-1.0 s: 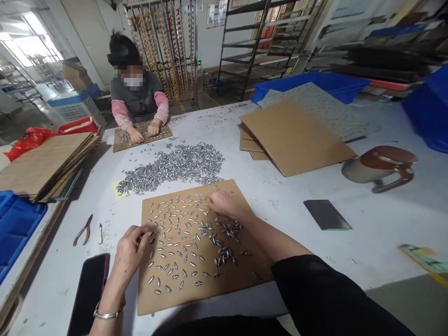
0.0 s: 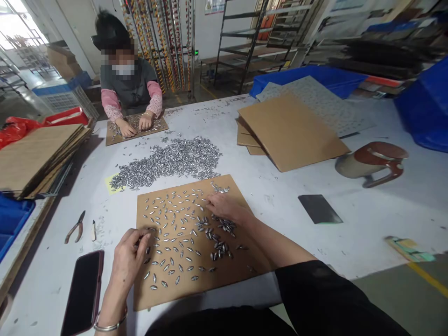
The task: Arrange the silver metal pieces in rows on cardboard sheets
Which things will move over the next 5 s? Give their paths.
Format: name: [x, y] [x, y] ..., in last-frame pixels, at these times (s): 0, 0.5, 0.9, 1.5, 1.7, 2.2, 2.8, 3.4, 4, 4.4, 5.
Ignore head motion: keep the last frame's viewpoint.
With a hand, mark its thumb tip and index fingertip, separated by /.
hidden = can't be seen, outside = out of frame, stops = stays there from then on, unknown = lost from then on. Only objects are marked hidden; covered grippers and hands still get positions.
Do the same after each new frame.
cluster of small silver metal pieces: [218, 237] [217, 241] [217, 240] [220, 226] [219, 225] [224, 230] [224, 230] [218, 229] [218, 231] [224, 225] [224, 225]
left hand: [148, 235]/[149, 235] [147, 240]/[148, 240] [154, 240]/[155, 241] [155, 249]/[157, 248] [164, 245]/[166, 246] [159, 236]/[162, 239] [160, 240]/[162, 241] [156, 246]/[158, 246] [159, 249]/[160, 249] [159, 247]/[161, 249] [162, 245]/[164, 246]
right hand: [209, 203]/[211, 208] [204, 209]/[203, 212] [208, 216]/[211, 219] [209, 245]/[207, 249] [204, 235]/[205, 240] [189, 219]/[190, 221] [193, 231]/[194, 233] [207, 229]/[209, 234] [204, 228]/[205, 231] [192, 232]/[192, 236] [199, 221]/[201, 224]

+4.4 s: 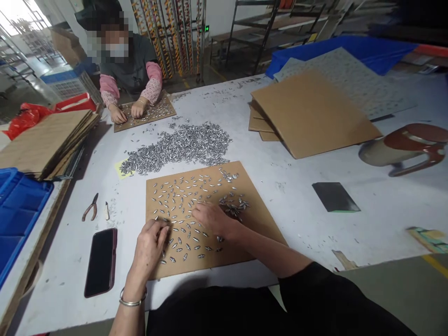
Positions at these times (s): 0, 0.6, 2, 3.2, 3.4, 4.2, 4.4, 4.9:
cluster of small silver metal pieces: [230, 209] [230, 209] [225, 223] [229, 214] [229, 214] [224, 225] [225, 224] [219, 221]
left hand: [167, 227]/[168, 228] [170, 224]/[172, 226] [202, 199]/[206, 204] [152, 221]/[154, 226] [162, 209]/[164, 214] [167, 205]/[173, 208] [165, 205]/[172, 208] [140, 208]/[145, 210]
right hand: [198, 215]/[198, 219] [205, 204]/[208, 208] [226, 200]/[226, 202] [185, 217]/[186, 221] [189, 212]/[190, 218] [219, 208]/[217, 212] [215, 205]/[215, 209] [206, 203]/[208, 207]

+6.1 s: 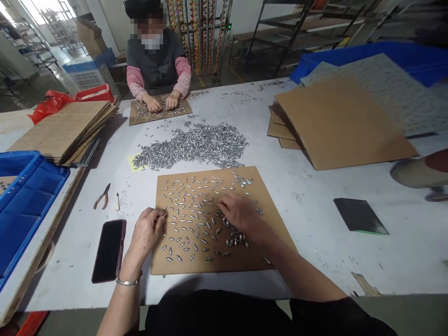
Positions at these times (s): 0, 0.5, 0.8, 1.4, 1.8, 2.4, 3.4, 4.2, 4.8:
left hand: [162, 216]/[164, 218] [180, 212]/[183, 213] [191, 203]/[194, 208] [191, 202]/[193, 210] [191, 201]/[194, 206] [184, 204]/[187, 206] [181, 209]/[183, 211] [213, 208]/[213, 213] [214, 194]/[215, 198]
right hand: [219, 203]/[220, 208] [225, 210]/[227, 214] [204, 205]/[205, 209] [205, 202]/[201, 204] [218, 199]/[218, 203] [208, 197]/[210, 201] [217, 199]/[219, 204] [230, 197]/[230, 200] [225, 201]/[225, 203]

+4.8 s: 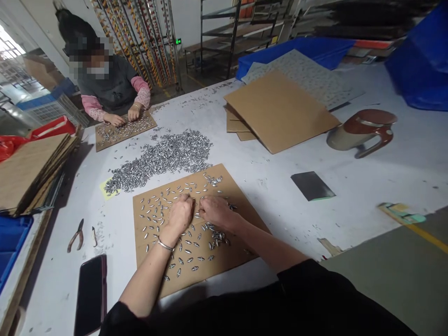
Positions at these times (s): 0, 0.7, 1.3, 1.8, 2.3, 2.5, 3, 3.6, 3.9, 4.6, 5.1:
left hand: [190, 204]/[193, 207] [196, 216]/[197, 221] [186, 218]/[188, 220] [180, 227]/[182, 229] [189, 230]/[193, 231] [201, 228]/[204, 232] [196, 227]/[199, 229] [188, 226]/[191, 229] [180, 229]/[182, 232] [200, 242]/[202, 245] [206, 244]/[209, 247]
right hand: [202, 208]/[203, 210] [200, 209]/[203, 212] [197, 209]/[200, 210] [204, 215]/[207, 216] [211, 220]/[214, 224] [213, 224]/[214, 226] [212, 225]/[213, 226] [204, 212]/[204, 216] [219, 206]/[220, 208] [237, 226]/[236, 228] [225, 221]/[227, 224]

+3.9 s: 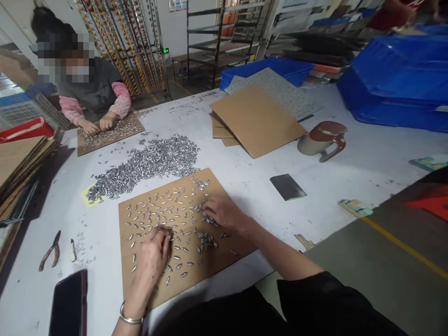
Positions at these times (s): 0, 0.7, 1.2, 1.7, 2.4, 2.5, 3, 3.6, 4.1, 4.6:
left hand: [169, 235]/[171, 238] [189, 247]/[192, 250] [196, 249]/[198, 252] [194, 245]/[196, 247] [192, 247]/[194, 247] [197, 244]/[199, 246] [199, 240]/[199, 245] [177, 240]/[179, 243] [170, 253]/[171, 256] [163, 263]/[165, 263]
right hand: [208, 210]/[208, 212] [224, 229]/[223, 231] [214, 225]/[216, 228] [204, 229]/[205, 232] [212, 242]/[213, 247] [212, 241]/[213, 245] [208, 242]/[210, 246] [224, 243]/[225, 247] [199, 241]/[200, 245] [204, 246]/[203, 250]

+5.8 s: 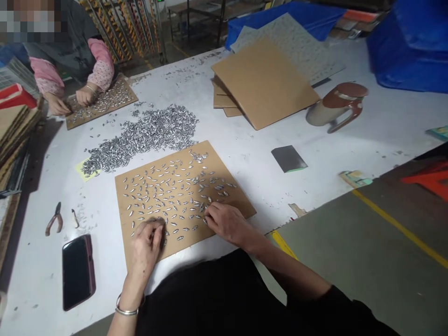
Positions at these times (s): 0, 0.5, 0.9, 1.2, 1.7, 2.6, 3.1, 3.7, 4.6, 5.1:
cluster of small silver metal pieces: [202, 205] [197, 199] [201, 203] [201, 203] [203, 202] [202, 202] [202, 199] [198, 193] stops
right hand: [208, 217]/[208, 220] [187, 222]/[185, 224] [209, 200]/[210, 204] [208, 209]/[208, 210] [214, 210]/[212, 209] [209, 214]/[212, 218] [209, 206]/[211, 208] [197, 195]/[200, 199] [205, 196]/[207, 200] [209, 203]/[210, 206]

